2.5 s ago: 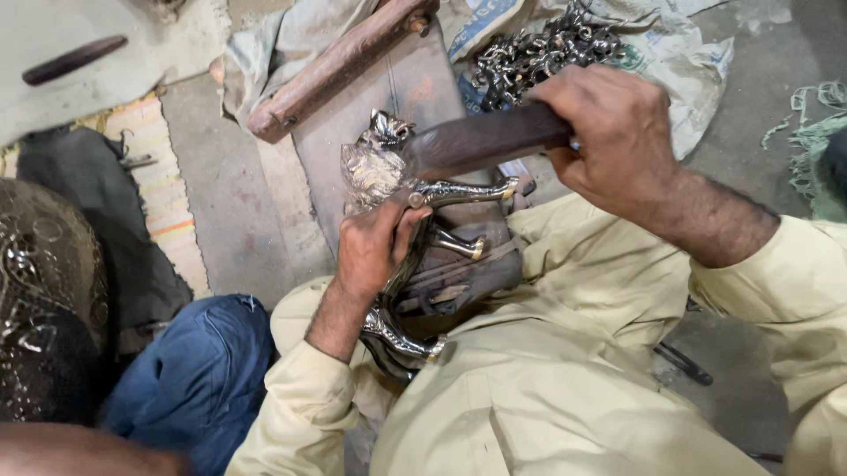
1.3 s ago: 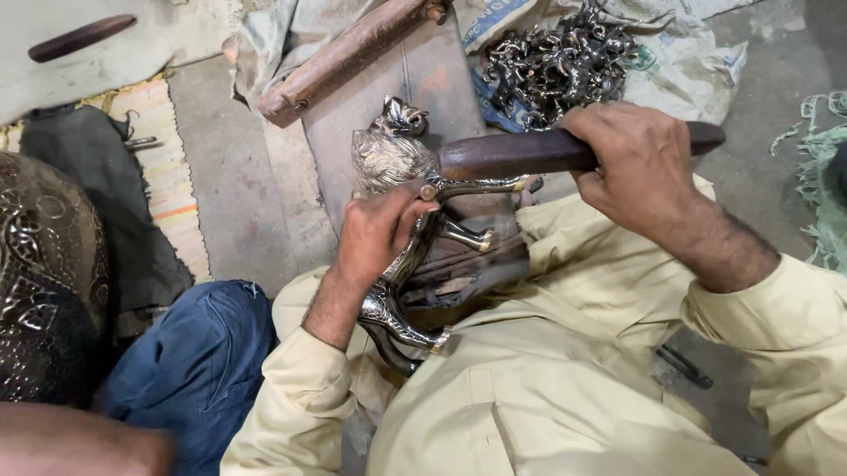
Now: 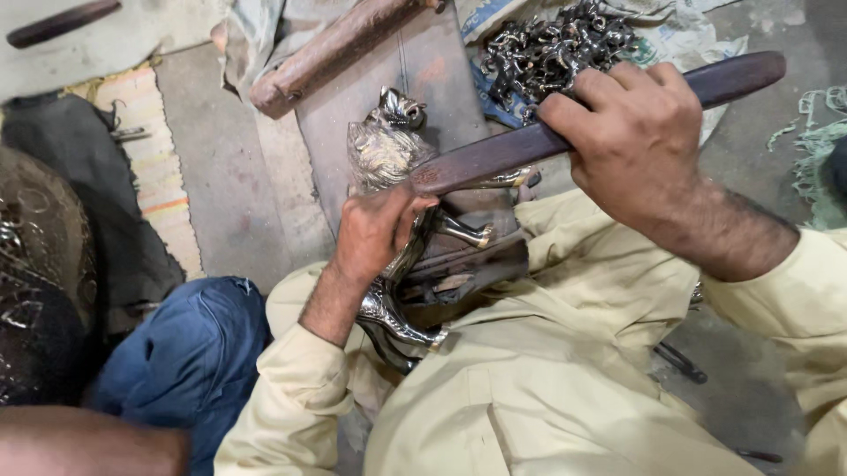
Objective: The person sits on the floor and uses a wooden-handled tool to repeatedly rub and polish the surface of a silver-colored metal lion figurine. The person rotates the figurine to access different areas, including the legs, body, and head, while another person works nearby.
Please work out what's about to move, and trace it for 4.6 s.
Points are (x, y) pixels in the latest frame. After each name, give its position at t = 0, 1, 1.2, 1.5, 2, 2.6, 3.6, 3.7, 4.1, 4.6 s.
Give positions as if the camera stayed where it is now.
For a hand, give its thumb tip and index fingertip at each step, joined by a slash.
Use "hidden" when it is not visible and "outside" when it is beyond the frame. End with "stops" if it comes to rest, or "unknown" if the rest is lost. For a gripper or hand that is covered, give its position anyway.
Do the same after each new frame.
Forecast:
dark wooden mallet stick: (602, 123) (590, 234) (582, 236) (596, 217) (607, 108) (593, 112) (580, 135) (579, 120) (590, 80) (597, 127)
small chisel with brown handle: (418, 193) (405, 154) (460, 138) (488, 143) (493, 139) (490, 142) (482, 131) (484, 136) (483, 132) (490, 140)
left hand: (411, 202)/(413, 196) (420, 176)/(412, 148) (467, 167)/(467, 131) (490, 166)/(494, 124) (497, 161)/(492, 127) (494, 164)/(488, 129) (492, 154)/(478, 123) (487, 159)/(476, 128) (492, 153)/(480, 121) (491, 167)/(485, 134)
right hand: (577, 125)/(561, 116) (566, 236)/(558, 227) (565, 239)/(559, 237) (579, 232)/(566, 213) (582, 137)/(586, 109) (587, 140)/(593, 105) (583, 156)/(578, 129) (582, 141)/(579, 115) (580, 107)/(588, 74) (603, 147)/(583, 103)

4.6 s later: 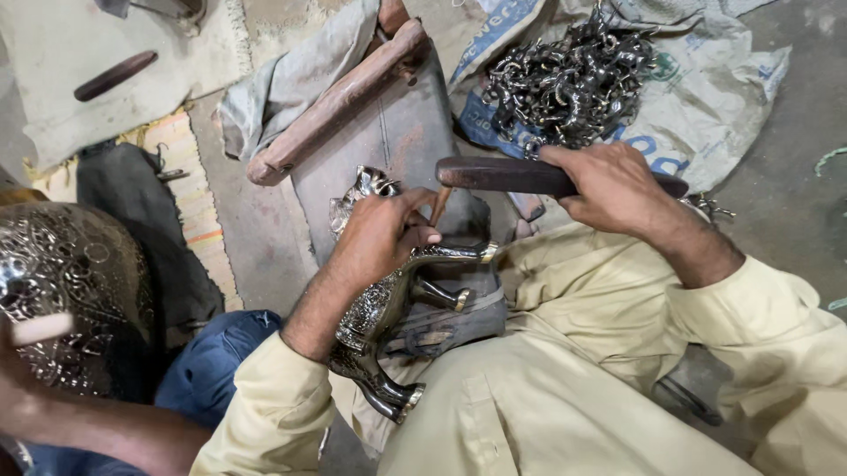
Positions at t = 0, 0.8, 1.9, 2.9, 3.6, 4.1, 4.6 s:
dark wooden mallet stick: (559, 180) (545, 145) (530, 151) (544, 197) (563, 213) (567, 201) (564, 211)
small chisel with brown handle: (437, 212) (431, 206) (429, 214) (392, 191) (461, 216) stops
left hand: (438, 238)/(432, 206) (435, 228)/(421, 201) (433, 231)/(419, 201) (411, 214)/(402, 188) (455, 237)/(467, 202) stops
right hand: (566, 199)/(544, 155) (529, 171)/(545, 149) (535, 181)/(533, 145) (555, 217)/(545, 182) (538, 231)/(548, 197) (564, 219)/(566, 183) (566, 224)/(565, 186)

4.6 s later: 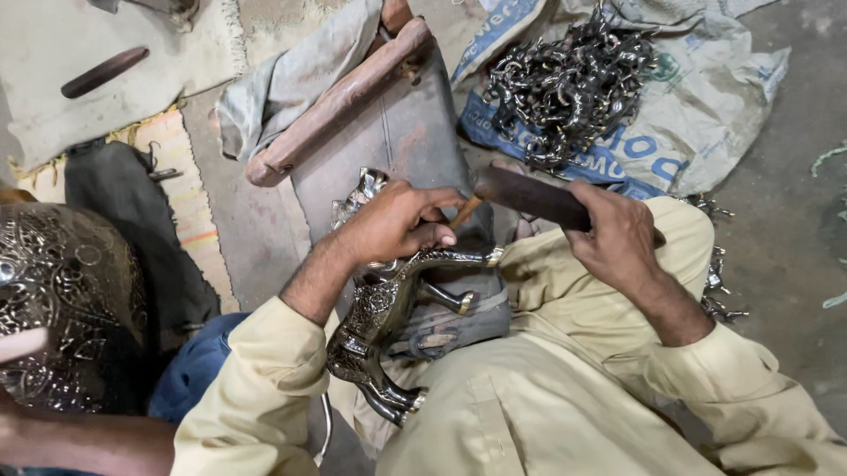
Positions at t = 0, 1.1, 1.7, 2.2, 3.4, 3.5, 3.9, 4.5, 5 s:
dark wooden mallet stick: (564, 209) (568, 219) (568, 209) (587, 198) (566, 238) (568, 234) (566, 236) (568, 235) (582, 239)
small chisel with brown handle: (461, 217) (458, 223) (467, 223) (467, 229) (472, 227) (479, 228) stops
left hand: (455, 242)/(466, 206) (450, 251)/(465, 213) (459, 247)/(475, 207) (457, 249)/(470, 212) (463, 250)/(477, 213) (466, 251)/(479, 215) stops
right hand: (565, 223)/(564, 184) (573, 236)/(566, 204) (564, 228)/(570, 197) (568, 225)/(583, 192) (561, 263)/(571, 239) (555, 255)/(567, 234) (571, 253)/(572, 224) (571, 253)/(575, 230) (579, 253)/(581, 232)

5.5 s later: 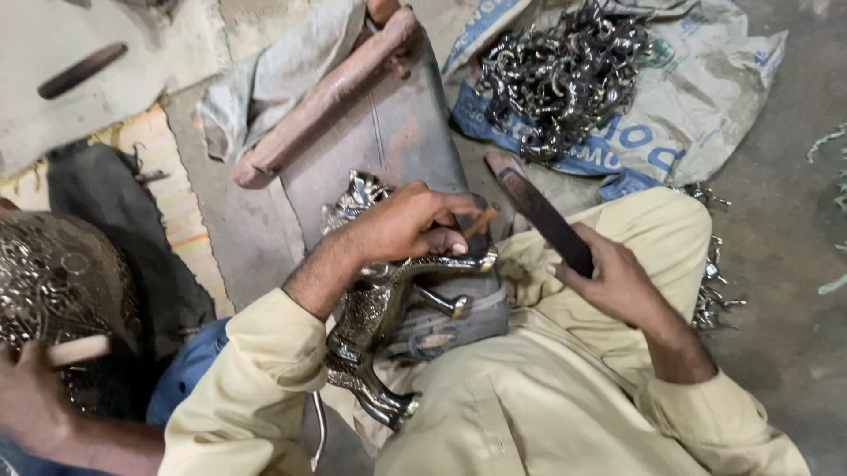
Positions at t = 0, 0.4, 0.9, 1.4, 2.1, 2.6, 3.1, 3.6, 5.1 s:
silver metal lion figurine: (371, 300) (371, 300) (371, 300) (371, 300) (371, 300) (353, 310) (327, 270) (295, 273) (295, 273)
dark wooden mallet stick: (562, 239) (579, 239) (567, 240) (566, 250) (528, 317) (528, 317) (528, 317) (528, 317) (540, 242)
small chisel with brown handle: (475, 226) (473, 234) (477, 228) (472, 237) (247, 348) (274, 352) (243, 209) (247, 295) (312, 256)
left hand: (459, 250)/(477, 213) (462, 257)/(475, 220) (460, 251)/(485, 217) (460, 260)/(480, 224) (267, 340)/(261, 346) (284, 337)/(279, 354) (251, 210)/(236, 209) (252, 277)/(259, 297) (331, 267)/(317, 242)
right hand: (554, 270)/(562, 244) (565, 258)/(583, 229) (571, 266)/(576, 234) (576, 274)/(576, 243) (473, 255)/(472, 235) (448, 297)/(458, 281) (424, 348)/(428, 318) (462, 269)/(476, 275) (558, 225)/(558, 229)

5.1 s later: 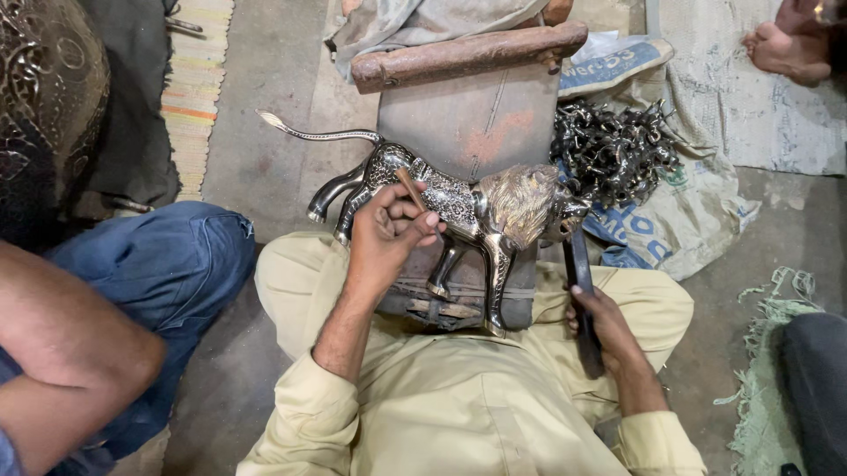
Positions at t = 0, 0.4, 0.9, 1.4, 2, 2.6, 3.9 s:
dark wooden mallet stick: (581, 294) (573, 293) (574, 292) (579, 291) (631, 260) (685, 219) (691, 224)
small chisel with brown handle: (416, 196) (432, 188) (438, 191) (444, 226) (497, 222) (499, 221) (500, 234)
left hand: (433, 216)/(426, 187) (450, 212)/(441, 182) (454, 213)/(448, 181) (457, 248)/(451, 218) (494, 239)/(499, 200) (500, 239)/(499, 209) (479, 235)/(501, 214)
right hand: (575, 290)/(568, 294) (560, 291)/(561, 292) (560, 290)/(559, 288) (563, 290)/(563, 288) (614, 284)/(610, 270) (668, 220)/(658, 184) (680, 228)/(676, 192)

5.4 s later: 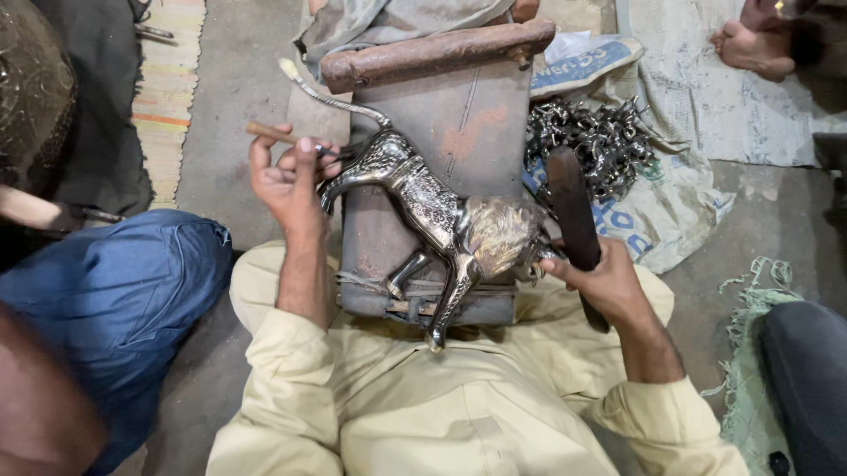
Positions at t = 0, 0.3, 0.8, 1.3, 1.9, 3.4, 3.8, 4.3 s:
dark wooden mallet stick: (580, 238) (590, 247) (598, 205) (493, 183) (522, 135) (504, 139) stops
small chisel with brown handle: (288, 139) (302, 119) (415, 242) (412, 244) (419, 242) stops
left hand: (305, 140)/(284, 128) (323, 121)/(302, 108) (429, 250)/(415, 227) (426, 251)/(409, 243) (432, 251)/(415, 241) (434, 257)/(420, 235) stops
right hand: (547, 264)/(559, 260) (554, 271)/(559, 258) (584, 234)/(577, 216) (494, 208)/(483, 168) (501, 150)/(469, 138) (501, 156)/(478, 135) (517, 158)/(495, 127) (519, 162)/(496, 136)

